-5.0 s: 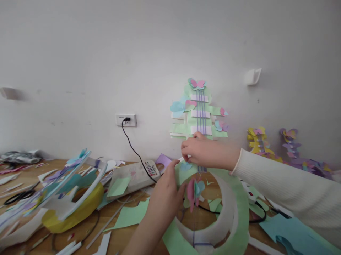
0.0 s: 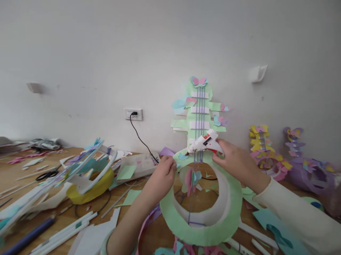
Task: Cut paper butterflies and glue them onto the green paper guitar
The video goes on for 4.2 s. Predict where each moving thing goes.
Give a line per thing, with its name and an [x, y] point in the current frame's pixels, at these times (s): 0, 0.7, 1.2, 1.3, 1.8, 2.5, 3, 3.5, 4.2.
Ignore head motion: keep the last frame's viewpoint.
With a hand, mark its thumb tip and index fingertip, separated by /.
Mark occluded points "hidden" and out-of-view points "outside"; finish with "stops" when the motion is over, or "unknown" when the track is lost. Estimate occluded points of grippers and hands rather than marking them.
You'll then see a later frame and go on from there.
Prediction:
white hot glue gun: [207, 143] [210, 143] [260, 154] [260, 162] [262, 202] hidden hidden hidden hidden
left hand: [175, 163]/[176, 171] [175, 164]/[175, 171] [173, 161]/[176, 165] [172, 159]/[175, 162] [177, 158]/[181, 163] [179, 164]/[178, 156] [177, 167]/[176, 161] stops
right hand: [217, 153]/[213, 147] [212, 155]/[215, 146] [247, 159]/[250, 166] unknown

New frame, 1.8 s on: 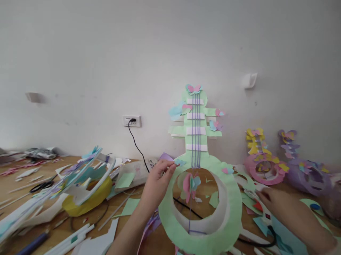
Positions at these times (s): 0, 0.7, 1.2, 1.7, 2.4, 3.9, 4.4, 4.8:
left hand: [175, 164]/[179, 169] [178, 169]/[176, 162] [175, 173]/[175, 167] stops
right hand: [255, 192]/[262, 206] [194, 161]/[191, 167] [188, 154]/[186, 160] [190, 155]/[188, 160] [189, 157]/[188, 160] [190, 155]/[191, 162] stops

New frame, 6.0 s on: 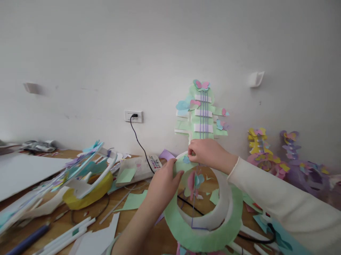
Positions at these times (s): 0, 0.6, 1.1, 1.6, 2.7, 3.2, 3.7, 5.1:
left hand: [179, 171]/[177, 163] [179, 171]/[177, 163] [180, 171]/[178, 162] [180, 171]/[179, 164] [179, 170]/[178, 163] [187, 161]/[185, 162] [186, 160]/[186, 163] [183, 159]/[189, 160]
right hand: [193, 154]/[193, 157] [193, 153]/[192, 156] [192, 152]/[191, 155] [191, 152]/[190, 155] [194, 152]/[194, 156] [197, 168]/[190, 167] [198, 172]/[188, 162] [195, 156]/[191, 154]

